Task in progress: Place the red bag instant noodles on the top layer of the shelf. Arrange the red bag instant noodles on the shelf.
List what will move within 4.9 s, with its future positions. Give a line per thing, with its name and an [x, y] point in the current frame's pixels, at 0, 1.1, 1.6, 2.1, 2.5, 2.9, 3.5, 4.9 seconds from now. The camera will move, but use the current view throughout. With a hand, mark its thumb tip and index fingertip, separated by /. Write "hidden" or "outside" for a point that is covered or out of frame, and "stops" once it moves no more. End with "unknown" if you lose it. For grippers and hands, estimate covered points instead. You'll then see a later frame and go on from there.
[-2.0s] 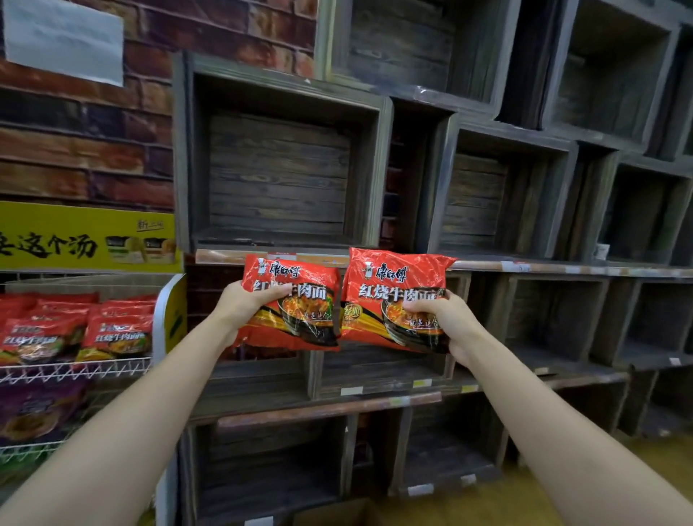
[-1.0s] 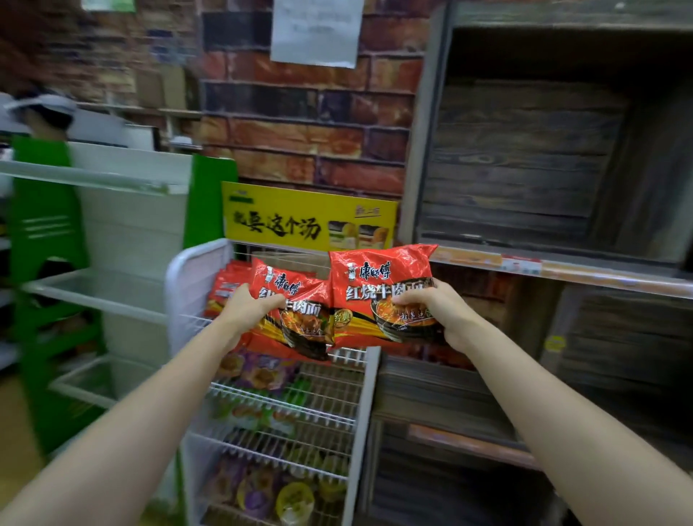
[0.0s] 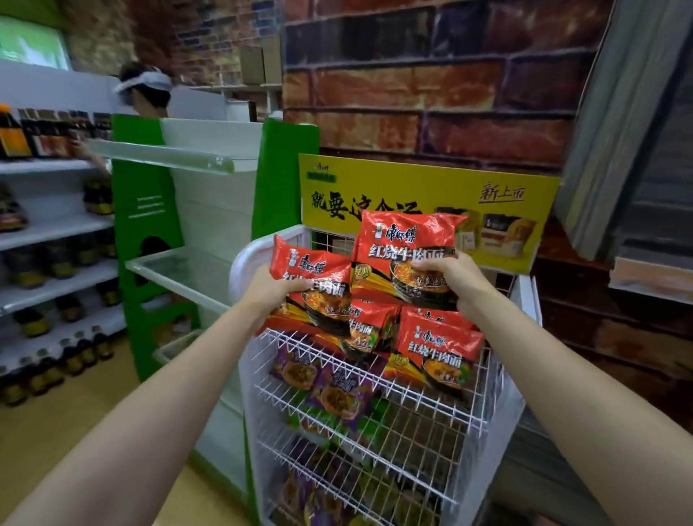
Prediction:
red instant noodle bag: [310, 291] [289, 315] [292, 317] [290, 315] stops
red instant noodle bag: [406, 258] [342, 333] [344, 336] [337, 331] [340, 336] stops
left hand: [315, 285]/[303, 271] [293, 306]/[286, 289] [289, 307]/[275, 283] [301, 291]/[300, 262] [320, 269]/[321, 255] [313, 244]/[316, 248] [313, 242]/[316, 245] [297, 266]/[301, 261]
right hand: [407, 261]/[426, 255] [330, 323]/[362, 320] [334, 329]/[369, 323] [340, 291]/[377, 280] [349, 270]/[360, 268] [349, 258]/[353, 258] [356, 254]/[358, 255] [335, 278]/[342, 273]

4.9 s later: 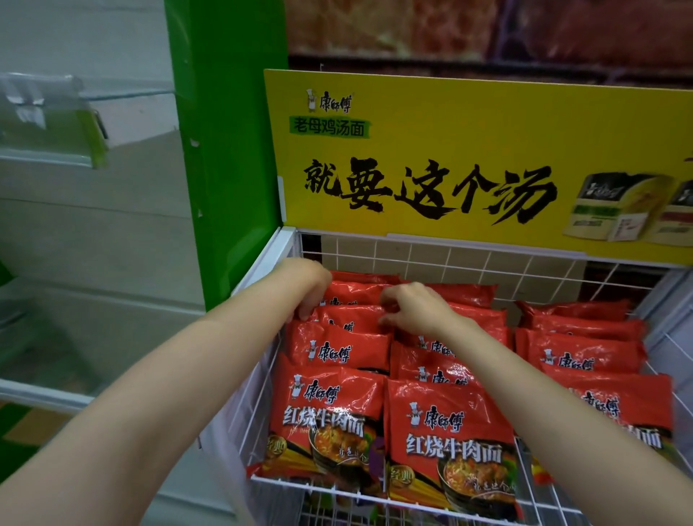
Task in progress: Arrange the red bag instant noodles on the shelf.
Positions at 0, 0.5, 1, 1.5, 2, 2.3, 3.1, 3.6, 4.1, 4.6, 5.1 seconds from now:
red instant noodle bag: [326, 425] [326, 425] [326, 425] [326, 425] [326, 425] [321, 428] [330, 380] stops
red instant noodle bag: [339, 350] [339, 350] [335, 352] [339, 341] [343, 347] [342, 327] stops
red instant noodle bag: [349, 319] [346, 313] [360, 314] [360, 314] [360, 314] [360, 314] [360, 314] [360, 314] [354, 310] [349, 308] [352, 304]
left hand: [306, 314]/[304, 299] [305, 310]/[310, 282] [309, 364]/[312, 331] [307, 337]/[308, 301] [316, 371]/[304, 356] [292, 419]/[306, 383] [293, 355]/[306, 321] [285, 322]/[296, 300] [298, 296]/[306, 286] [299, 275]/[304, 269] [302, 270]/[303, 267]
right hand: [379, 318]/[381, 302] [379, 318]/[385, 296] [364, 371]/[367, 337] [364, 355]/[377, 320] [352, 387]/[367, 366] [353, 432]/[352, 373] [360, 380]/[365, 337] [382, 351]/[384, 346] [385, 322]/[396, 309] [390, 299]/[392, 296] [393, 302]/[395, 308]

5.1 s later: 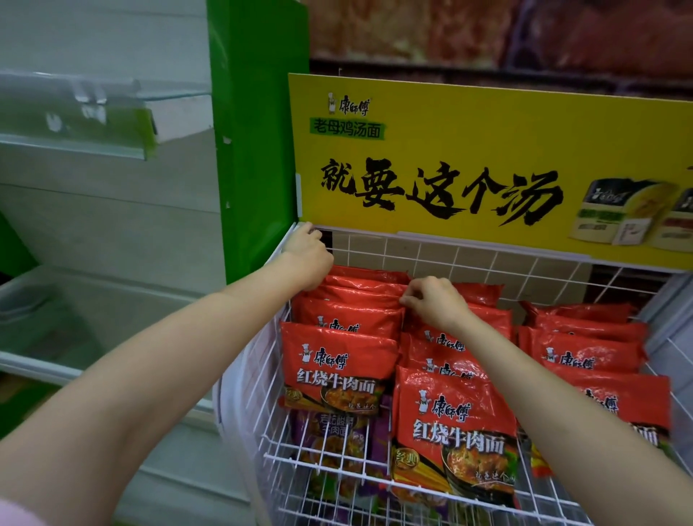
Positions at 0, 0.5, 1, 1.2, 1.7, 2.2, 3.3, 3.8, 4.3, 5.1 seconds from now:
red instant noodle bag: [476, 293] [476, 293] [476, 293] [476, 293] [504, 294] [498, 292] [468, 289] stops
red instant noodle bag: [439, 339] [439, 339] [439, 339] [439, 339] [439, 339] [439, 339] [439, 339] [453, 340] [457, 328] [481, 318]
red instant noodle bag: [446, 364] [446, 364] [446, 364] [446, 364] [446, 364] [446, 364] [446, 364] [446, 364] [446, 364] [462, 354]
left hand: [315, 264]/[316, 262] [322, 256]/[320, 262] [337, 257]/[341, 256] [392, 263]/[395, 264] [422, 280]/[423, 280] [429, 272]/[421, 269] [434, 286]/[442, 274] [431, 335]/[431, 316] [436, 322]/[427, 301] [441, 357]/[433, 326]
right hand: [401, 297]/[403, 303] [407, 286]/[405, 286] [467, 282]/[462, 285] [502, 280]/[495, 283] [483, 300]/[484, 288] [501, 291]/[505, 288] [487, 311]/[479, 288] [490, 344]/[473, 326] [490, 326]/[483, 307] [476, 359]/[466, 326]

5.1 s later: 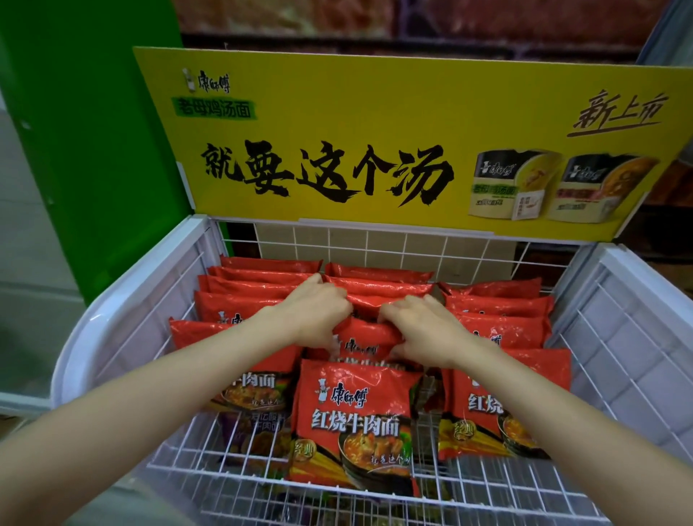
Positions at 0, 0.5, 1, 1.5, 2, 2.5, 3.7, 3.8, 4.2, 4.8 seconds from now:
red instant noodle bag: [238, 369] [238, 369] [238, 369] [238, 369] [238, 369] [201, 464] [238, 368] stops
red instant noodle bag: [354, 425] [354, 425] [354, 425] [364, 378] stops
red instant noodle bag: [361, 342] [365, 340] [370, 325] stops
left hand: [347, 346]/[343, 314] [352, 334]/[353, 311] [335, 398]/[337, 356] [346, 361]/[341, 317] [297, 344]/[307, 309] [196, 494]/[223, 421] [249, 316]/[255, 288] [283, 304]/[288, 275] [414, 293]/[423, 279] [447, 280]/[449, 276]
right hand: [383, 345]/[376, 312] [374, 340]/[377, 322] [373, 404]/[365, 363] [378, 361]/[386, 324] [277, 395]/[282, 365] [206, 502]/[225, 446] [257, 337]/[268, 311] [269, 323]/[279, 305] [431, 309]/[423, 301] [524, 289]/[514, 275]

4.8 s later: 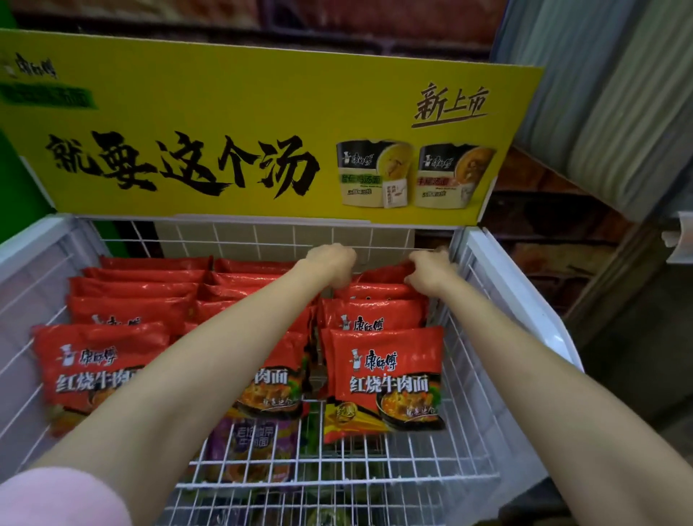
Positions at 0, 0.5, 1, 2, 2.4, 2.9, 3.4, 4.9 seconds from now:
red instant noodle bag: [383, 382] [383, 382] [383, 382] [383, 382] [383, 382] [386, 398] [366, 363] [368, 357]
left hand: [337, 270]/[343, 265] [341, 259]/[333, 253] [339, 281]/[344, 268] [350, 313]/[334, 294] [349, 296]/[339, 276] [353, 376]/[351, 341] [337, 335]/[333, 314] [351, 311]/[351, 303]
right hand: [411, 275]/[406, 261] [403, 264]/[399, 264] [398, 291]/[395, 277] [382, 332]/[374, 300] [380, 316]/[380, 290] [404, 378]/[388, 341] [387, 369]/[376, 321] [355, 337]/[370, 300]

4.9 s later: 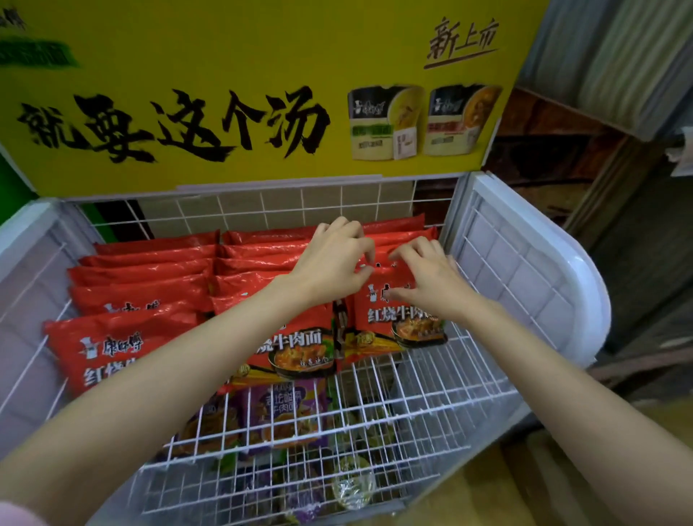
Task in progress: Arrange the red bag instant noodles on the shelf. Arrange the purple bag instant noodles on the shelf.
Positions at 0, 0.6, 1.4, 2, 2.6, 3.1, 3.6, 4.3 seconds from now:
left hand: [376, 264]/[373, 257] [395, 339]/[388, 328] [288, 490]/[288, 478] [253, 394]/[231, 388] [248, 359]/[243, 353] [230, 357]/[223, 342] [237, 356]/[234, 342] [255, 354]/[250, 345]
right hand: [380, 290]/[388, 253] [394, 368]/[391, 324] [315, 510]/[313, 486] [304, 415]/[313, 385] [298, 347]/[315, 329] [307, 337]/[316, 326] [316, 330]/[309, 335] [305, 330]/[305, 318]

